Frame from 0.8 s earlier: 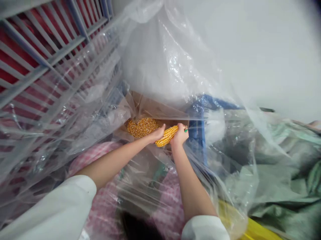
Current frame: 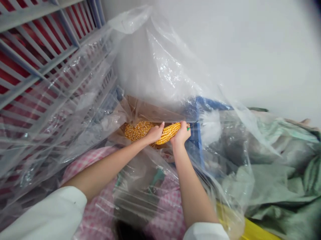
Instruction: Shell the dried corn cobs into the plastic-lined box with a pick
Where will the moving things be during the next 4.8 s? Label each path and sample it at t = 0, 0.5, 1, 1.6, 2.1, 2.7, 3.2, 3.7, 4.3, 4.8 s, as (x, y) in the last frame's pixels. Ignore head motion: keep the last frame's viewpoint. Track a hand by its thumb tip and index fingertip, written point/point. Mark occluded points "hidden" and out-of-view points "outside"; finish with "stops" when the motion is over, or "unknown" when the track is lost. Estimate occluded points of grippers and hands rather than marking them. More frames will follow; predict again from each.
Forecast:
dried yellow corn cob: (169, 133) (171, 131) (172, 130) (175, 130) (174, 134) (183, 131) (181, 131) (177, 133) stops
green-handled metal pick: (189, 129) (190, 129) (190, 124) (195, 126) (196, 129) (209, 131) (205, 130) (202, 132) (199, 131) (198, 131)
left hand: (164, 122)/(163, 137) (167, 124)/(165, 135) (169, 127)/(165, 135) (166, 120)/(163, 133) (167, 124)/(169, 137) (158, 116)/(159, 119) (174, 123)/(172, 135) (168, 111)/(169, 125) (165, 110)/(165, 127) (171, 116)/(171, 131)
right hand: (180, 122)/(182, 123) (182, 123)/(184, 124) (179, 118)/(183, 120) (185, 120)/(189, 122) (183, 121)/(189, 122) (194, 122)/(199, 125) (192, 121)/(197, 123) (188, 121)/(193, 124) (184, 123)/(190, 124) (184, 122)/(191, 123)

